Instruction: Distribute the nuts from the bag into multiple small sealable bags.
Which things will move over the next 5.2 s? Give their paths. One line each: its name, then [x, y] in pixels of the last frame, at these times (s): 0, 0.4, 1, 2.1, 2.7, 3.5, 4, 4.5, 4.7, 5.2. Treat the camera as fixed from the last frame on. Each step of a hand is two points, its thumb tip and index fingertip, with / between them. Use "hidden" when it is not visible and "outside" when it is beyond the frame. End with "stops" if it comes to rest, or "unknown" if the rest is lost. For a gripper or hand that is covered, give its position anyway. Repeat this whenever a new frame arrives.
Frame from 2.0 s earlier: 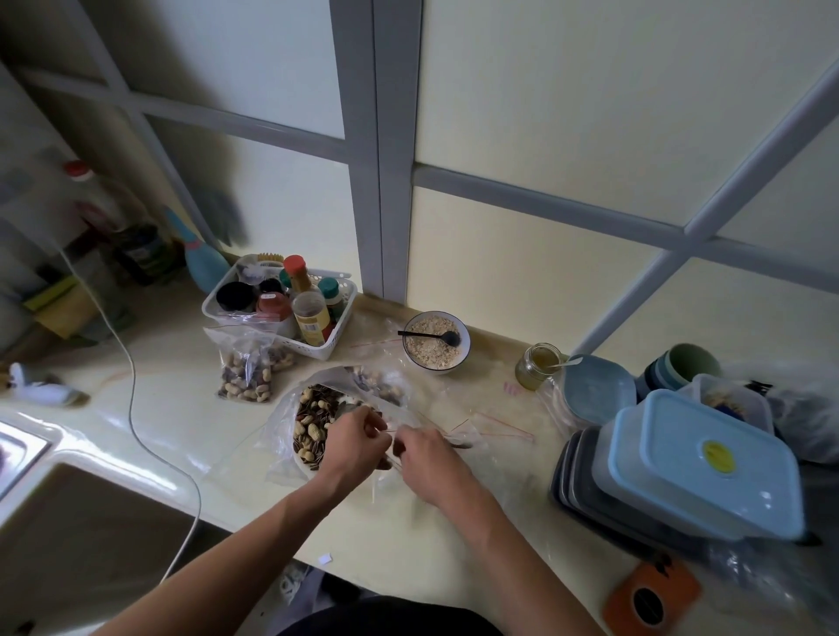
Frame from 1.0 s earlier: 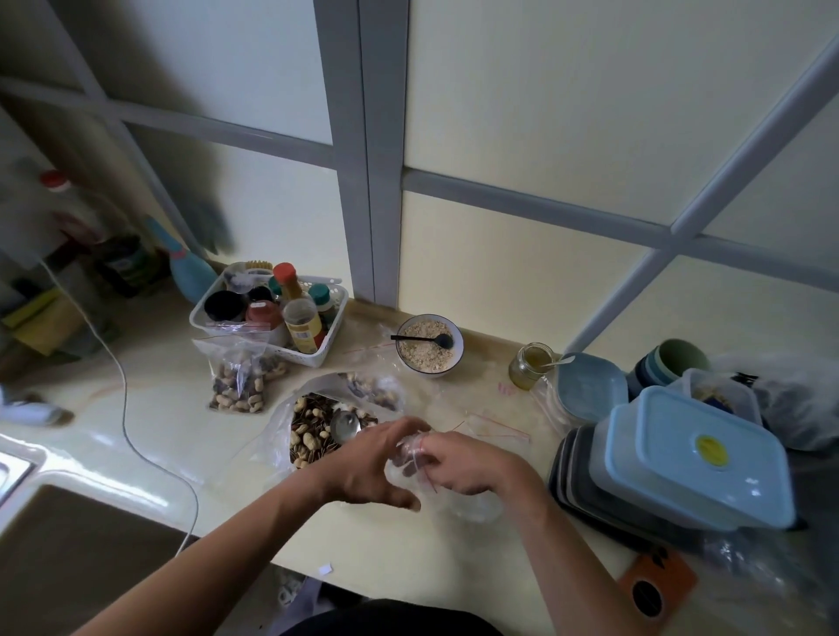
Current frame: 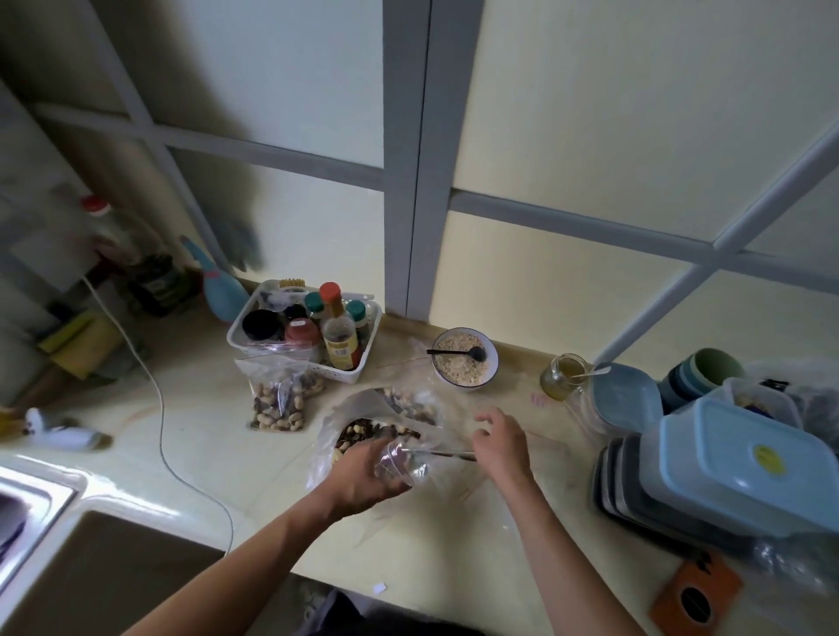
small clear zip bag: [404, 467] [391, 468] [358, 439] [326, 439] [324, 441] [371, 405] [370, 416] [311, 416] [302, 392] [390, 418]
metal spoon: [439, 454] [421, 444] [381, 408] [393, 356] [340, 376] [366, 381] [383, 384] [369, 393] [363, 390] hidden
large plastic bag of mixed nuts: [380, 437] [380, 437] [375, 432] [343, 414] [331, 412] [373, 393] [330, 401] [333, 413] [325, 398] [348, 402]
left hand: [413, 481]/[404, 447] [398, 484]/[394, 472] [371, 436]/[348, 412] [329, 426]/[336, 412] [312, 431]/[318, 418] [357, 410]/[349, 392] [349, 423]/[340, 406] [315, 391]/[315, 402] [321, 370]/[303, 351] [411, 431]/[394, 375]
right hand: [482, 431]/[475, 420] [481, 476]/[483, 472] [387, 424]/[384, 431] [436, 379]/[443, 391] [382, 395]/[377, 403] [384, 424]/[384, 401] [389, 397]/[388, 414] [389, 411]/[393, 407] [386, 406]/[390, 401] [390, 434]/[381, 445]

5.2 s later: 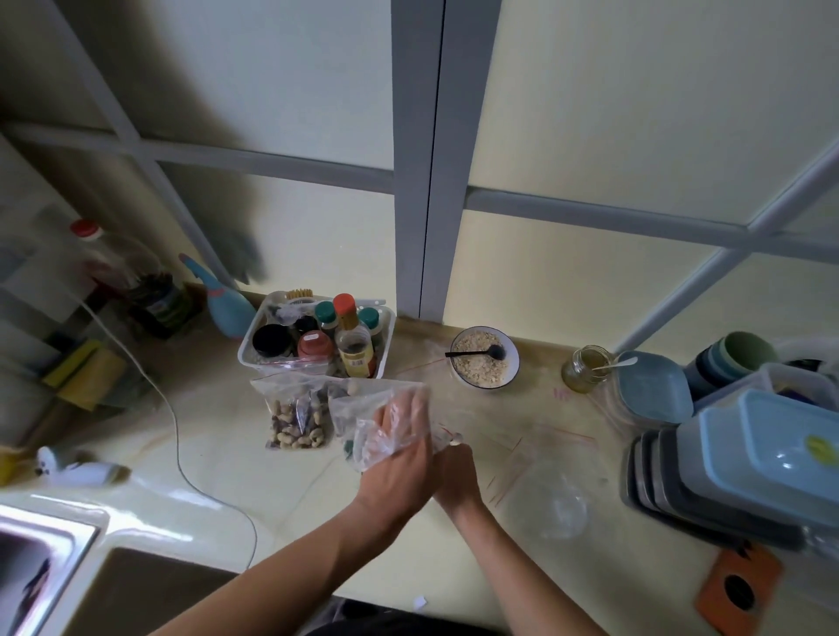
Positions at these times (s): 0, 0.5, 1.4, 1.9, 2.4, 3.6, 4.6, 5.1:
small clear zip bag: [422, 435] [466, 447] [419, 477] [427, 472] [429, 469] [384, 458] [507, 483] [508, 480]
metal spoon: hidden hidden [490, 437] [496, 438] [457, 456] [442, 453] hidden hidden
large plastic bag of mixed nuts: [380, 426] [443, 436] [419, 472] [422, 477] [422, 477] [411, 472] [458, 477] [462, 472]
left hand: [445, 447]/[422, 390] [500, 443]/[450, 387] [424, 489]/[397, 429] [434, 473]/[418, 444] [441, 466]/[420, 422] [394, 442]/[371, 426] [527, 498]/[501, 443] [537, 489]/[497, 435]
right hand: [420, 448]/[411, 460] [450, 448]/[450, 461] [486, 435]/[473, 442] [514, 435]/[496, 440] [451, 454]/[437, 449] [450, 447]/[441, 451] [475, 473]/[481, 463] [487, 454]/[473, 471]

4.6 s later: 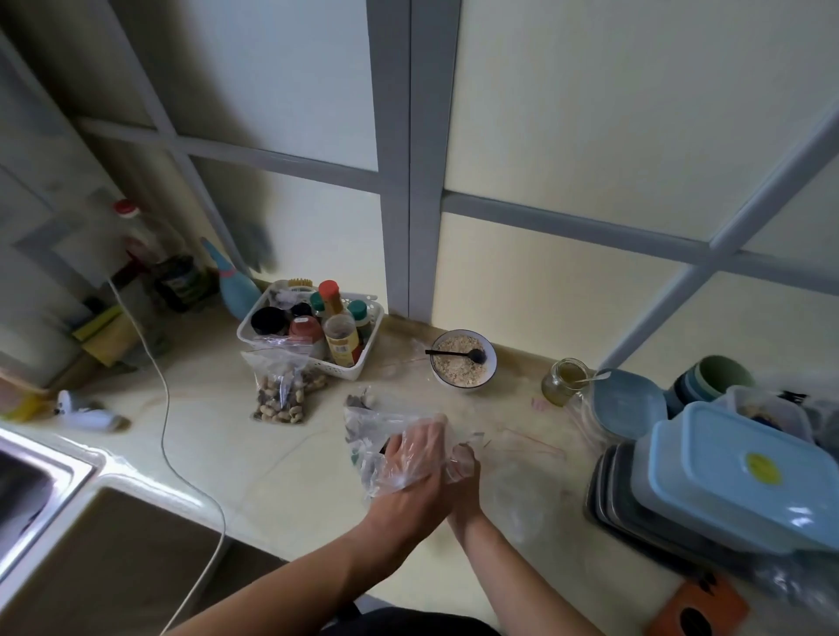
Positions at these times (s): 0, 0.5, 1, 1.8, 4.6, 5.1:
small clear zip bag: [443, 462] [444, 458] [376, 461] [363, 453] hidden [364, 431]
metal spoon: hidden hidden [429, 437] [402, 414] hidden [439, 421]
large plastic bag of mixed nuts: [393, 446] [397, 440] [362, 434] [355, 440] hidden [367, 440]
left hand: [462, 479]/[443, 423] [470, 470]/[440, 415] [371, 435]/[352, 409] [373, 436]/[361, 413] unknown
right hand: [419, 452]/[432, 448] [442, 443]/[427, 457] [430, 432]/[415, 434] [400, 409]/[383, 413] unknown

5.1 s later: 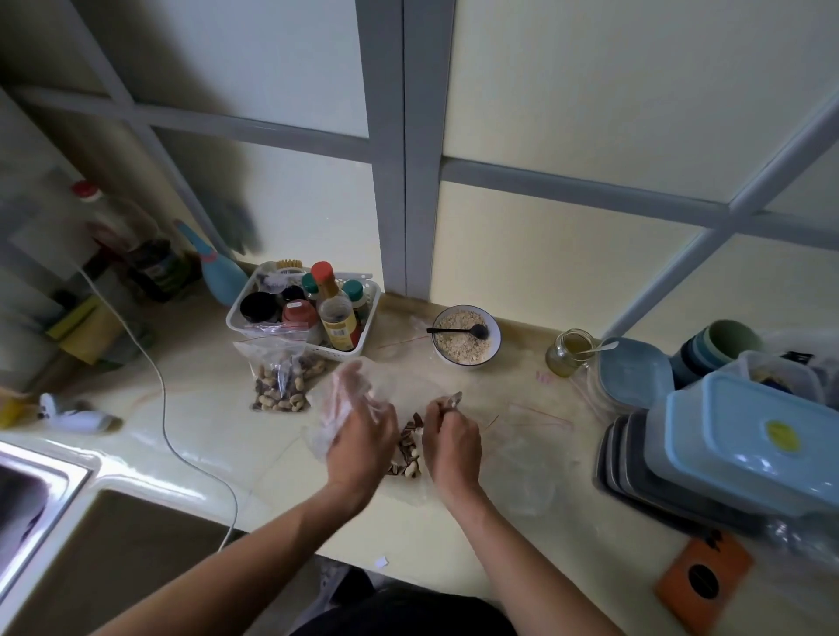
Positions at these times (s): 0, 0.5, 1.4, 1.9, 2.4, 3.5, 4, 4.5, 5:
small clear zip bag: [375, 422] [396, 460] [387, 434] [386, 438] [387, 442] [366, 424] [363, 428] [359, 425] [379, 430]
metal spoon: [448, 404] [432, 415] [462, 422] [437, 420] [409, 447] [420, 434] [393, 451] [435, 442] [462, 421]
left hand: [382, 404]/[370, 371] [383, 472]/[396, 445] [379, 435]/[382, 404] [398, 448]/[386, 407] [401, 444]/[393, 407] [369, 417]/[361, 416] [370, 423]/[365, 417] [369, 420]/[364, 410] [375, 433]/[371, 416]
right hand: [439, 401]/[433, 425] [437, 404]/[427, 422] [487, 420]/[464, 426] [443, 409]/[426, 422] [394, 448]/[379, 444] [436, 420]/[429, 432] [389, 450]/[392, 450] [442, 434]/[426, 442] [489, 403]/[464, 422]

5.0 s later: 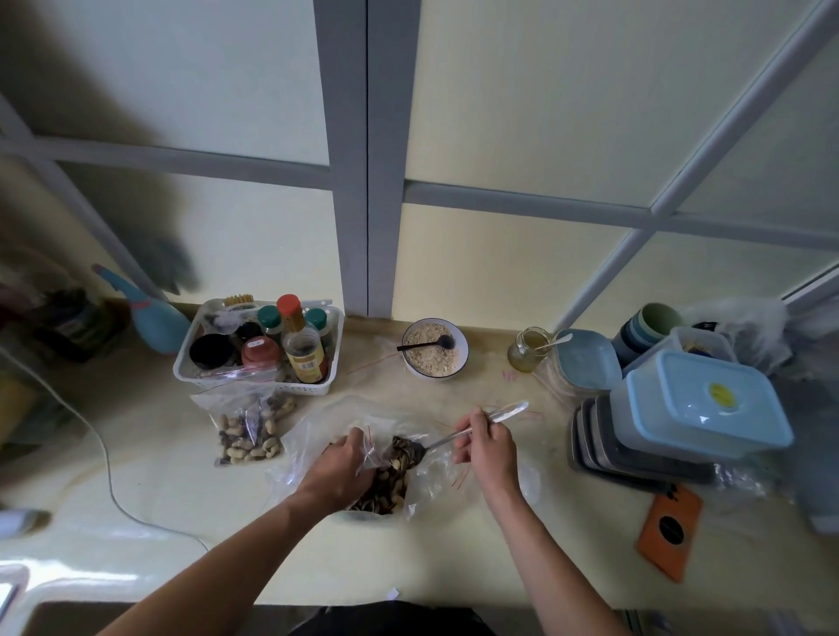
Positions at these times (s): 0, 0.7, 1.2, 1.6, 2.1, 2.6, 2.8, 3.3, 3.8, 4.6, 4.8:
small clear zip bag: [371, 459] [381, 464] [376, 459] [375, 457] [363, 465] [339, 463] [336, 456] [338, 459] [360, 463] [351, 469] [350, 470]
metal spoon: [456, 434] [446, 434] [405, 453] [414, 438] [436, 439] [418, 452] [418, 457] [419, 470] [447, 439] [393, 483] [403, 472]
large plastic bag of mixed nuts: [367, 468] [367, 468] [367, 468] [367, 468] [367, 468] [360, 475] [357, 465] [353, 477] [359, 479] stops
left hand: [367, 463]/[360, 446] [378, 475]/[374, 438] [392, 462]/[364, 446] [386, 460]/[365, 450] [375, 469]/[352, 447] [348, 453]/[331, 443] [351, 424]/[329, 429] [369, 500]/[353, 454] [361, 474]/[356, 440] [365, 471]/[345, 438] [368, 457]/[344, 441]
right hand: [479, 411]/[459, 434] [459, 410]/[442, 436] [399, 447]/[386, 445] [423, 430]/[407, 435] [455, 421]/[438, 438] [406, 445]/[408, 456] [370, 524]/[380, 516] [422, 456]/[410, 473] [468, 415]/[450, 439] [374, 489]/[358, 483] [389, 477]/[373, 470]

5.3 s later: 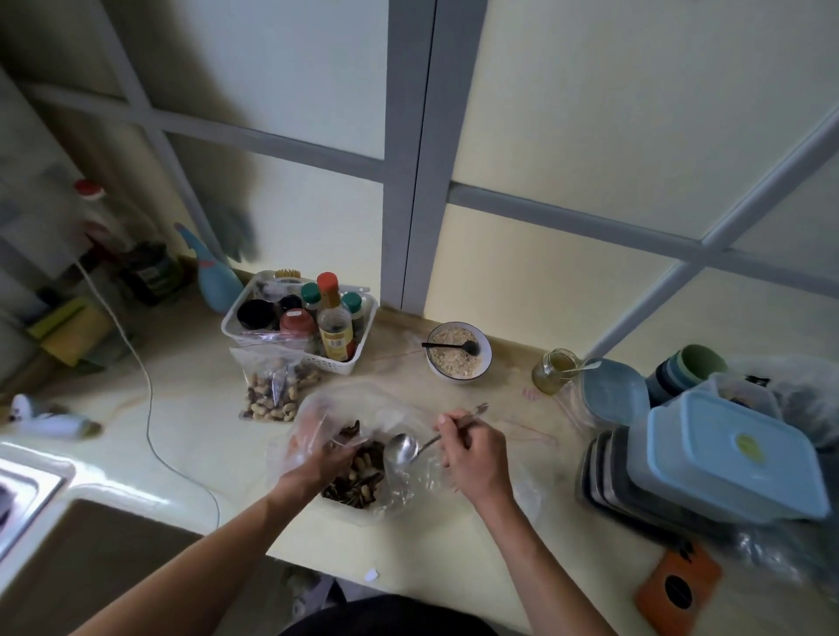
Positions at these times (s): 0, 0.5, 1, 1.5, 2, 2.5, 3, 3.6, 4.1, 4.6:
small clear zip bag: [358, 456] [361, 466] [382, 469] [421, 451] [424, 387] [247, 475] [263, 416] stops
metal spoon: [433, 438] [428, 455] [435, 468] stops
right hand: [445, 415]/[438, 434] [430, 450]/[426, 457] [457, 458]/[461, 462] [415, 447]/[422, 440] [435, 367]/[418, 364] [237, 456]/[220, 458] [277, 406]/[281, 404] [477, 473]/[466, 479] [531, 470]/[527, 458] [508, 448]/[508, 442]

